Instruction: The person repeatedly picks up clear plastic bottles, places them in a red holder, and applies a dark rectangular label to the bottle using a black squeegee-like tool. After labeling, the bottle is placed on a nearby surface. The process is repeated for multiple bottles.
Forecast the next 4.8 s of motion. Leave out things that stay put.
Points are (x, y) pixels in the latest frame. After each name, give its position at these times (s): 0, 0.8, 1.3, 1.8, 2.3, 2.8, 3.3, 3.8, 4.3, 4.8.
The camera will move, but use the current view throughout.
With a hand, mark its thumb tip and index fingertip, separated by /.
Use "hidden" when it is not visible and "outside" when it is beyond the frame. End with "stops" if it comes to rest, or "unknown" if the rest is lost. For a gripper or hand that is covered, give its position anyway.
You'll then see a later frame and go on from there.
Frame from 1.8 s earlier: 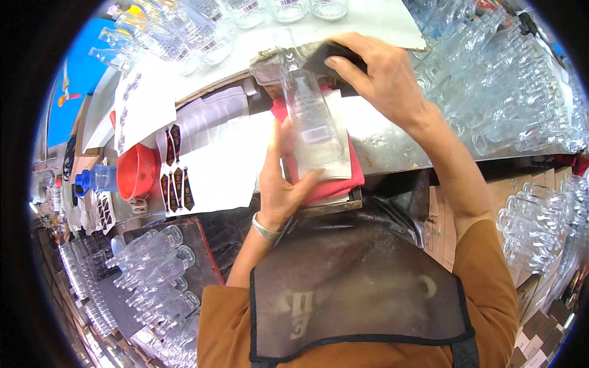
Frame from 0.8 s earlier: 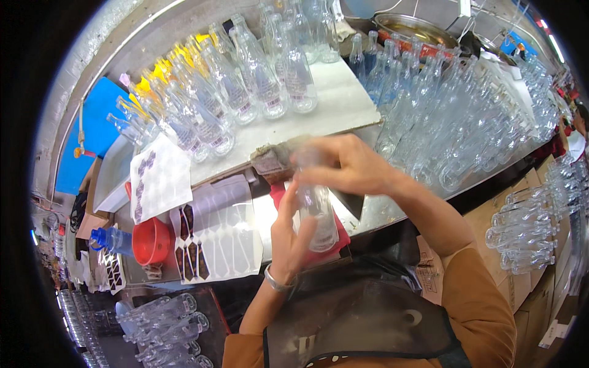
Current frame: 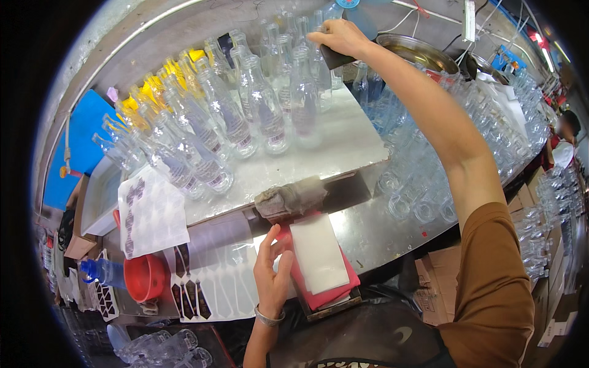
clear bottle: hidden (350, 54) (318, 236) (308, 233) stops
black squeegee: (337, 57) (372, 46) (343, 194) (358, 273) (372, 270) (378, 263) (379, 266) (375, 268) (376, 272) (378, 277)
dark tie-shaped label: (184, 257) (184, 257) (184, 257) (184, 257) (198, 263) (215, 270) (221, 270) (240, 270) (256, 279) (261, 286)
left hand: (289, 254)/(275, 227) (296, 255)/(287, 229) (320, 250)/(294, 207) (308, 243)/(278, 220) (209, 237)/(183, 235) (246, 283)/(221, 267) (264, 294)/(241, 275) (278, 296)/(253, 276) (265, 296)/(254, 278) (270, 299)/(268, 292)
right hand: (308, 38)/(322, 38) (355, 14)/(367, 16) (296, 150)/(292, 146) (336, 254)/(330, 237) (351, 238)/(344, 230) (360, 233)/(354, 227) (362, 237)/(356, 231) (358, 240)/(353, 234) (358, 245)/(355, 238) (362, 251)/(358, 244)

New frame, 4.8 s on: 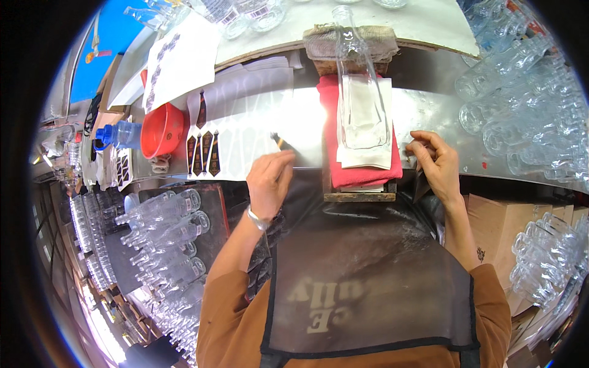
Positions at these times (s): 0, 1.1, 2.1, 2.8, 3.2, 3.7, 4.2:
black squeegee: (421, 184) (412, 174) (403, 174) (395, 175) (396, 175) (413, 156) (425, 134)
dark tie-shaped label: (284, 145) (372, 110) (365, 93) (364, 94) (364, 95) (369, 94) (370, 91)
left hand: (291, 164)/(290, 155) (361, 108)/(361, 79) (357, 124)/(337, 85) (350, 116)/(335, 86) (350, 117)/(336, 87) (356, 104)/(350, 59) (363, 107)/(354, 57)
right hand: (415, 145)/(412, 135) (386, 132)/(381, 106) (377, 117)/(376, 103) (367, 117)/(372, 100) (367, 117)/(372, 100) (396, 99)/(385, 96) (430, 87)/(406, 92)

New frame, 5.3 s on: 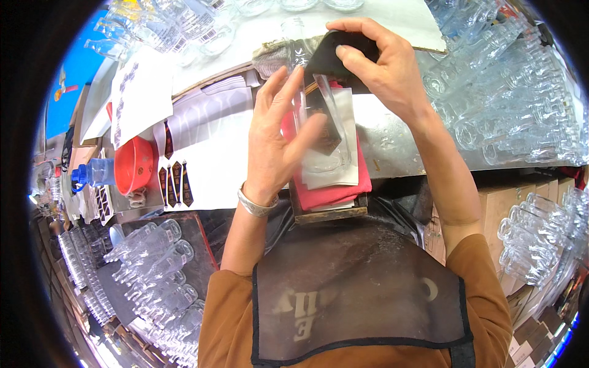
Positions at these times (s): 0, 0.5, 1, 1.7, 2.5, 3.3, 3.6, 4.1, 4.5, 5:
black squeegee: (339, 53) (319, 41) (324, 60) (331, 89) hidden (372, 183) (370, 184) (369, 130) (331, 81) (365, 72)
left hand: (320, 119)/(301, 68) (322, 119)/(276, 65) (335, 170)/(274, 97) (330, 175)/(276, 103) (333, 172)/(281, 104) (313, 136)/(284, 97) (314, 137)/(285, 97) (310, 136)/(298, 105) (278, 103)/(290, 91) (296, 57)/(304, 86)
right hand: (342, 50)/(332, 31) (324, 37)/(312, 15) (325, 99)/(304, 90) (335, 96)/(324, 77) (322, 188)/(322, 182) (338, 135)/(336, 123) (335, 137)/(337, 125) (373, 120)/(362, 101) (337, 69)/(329, 41) (364, 67)/(360, 46)

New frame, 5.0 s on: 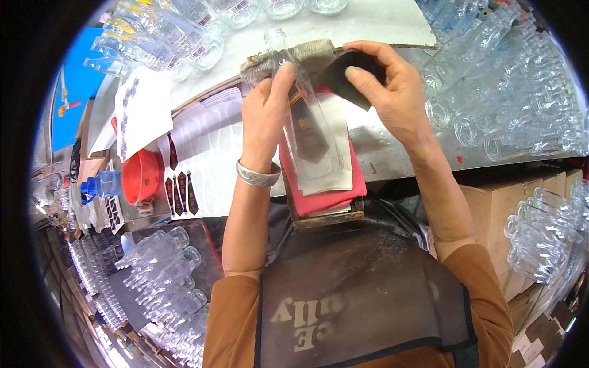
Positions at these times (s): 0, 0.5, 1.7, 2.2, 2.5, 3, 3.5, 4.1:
clear bottle: (306, 120) (305, 116) (300, 110) (305, 115) (309, 107) (312, 112) (312, 112) (304, 113)
black squeegee: (350, 76) (298, 70) (308, 146) (354, 203) (376, 187) (402, 194) (394, 213) (357, 203)
dark tie-shaped label: (308, 127) (309, 125) hidden (307, 122) (310, 113) (319, 119) (319, 119) (310, 118)
small barcode label: hidden hidden hidden hidden hidden (114, 161) (129, 150) (213, 102)
left hand: (283, 67)/(295, 94) (257, 80)/(292, 85) (328, 189)/(266, 126) (333, 173)/(268, 122) (328, 165)/(264, 112) (173, 127)/(139, 129) (137, 155)/(129, 149) (225, 100)/(226, 88)
right hand: (347, 71)/(343, 50) (299, 63)/(281, 43) (313, 141)/(298, 133) (358, 198)/(343, 185) (351, 132)/(335, 138) (383, 149)/(382, 130) (371, 167)/(366, 127) (332, 173)/(337, 131)

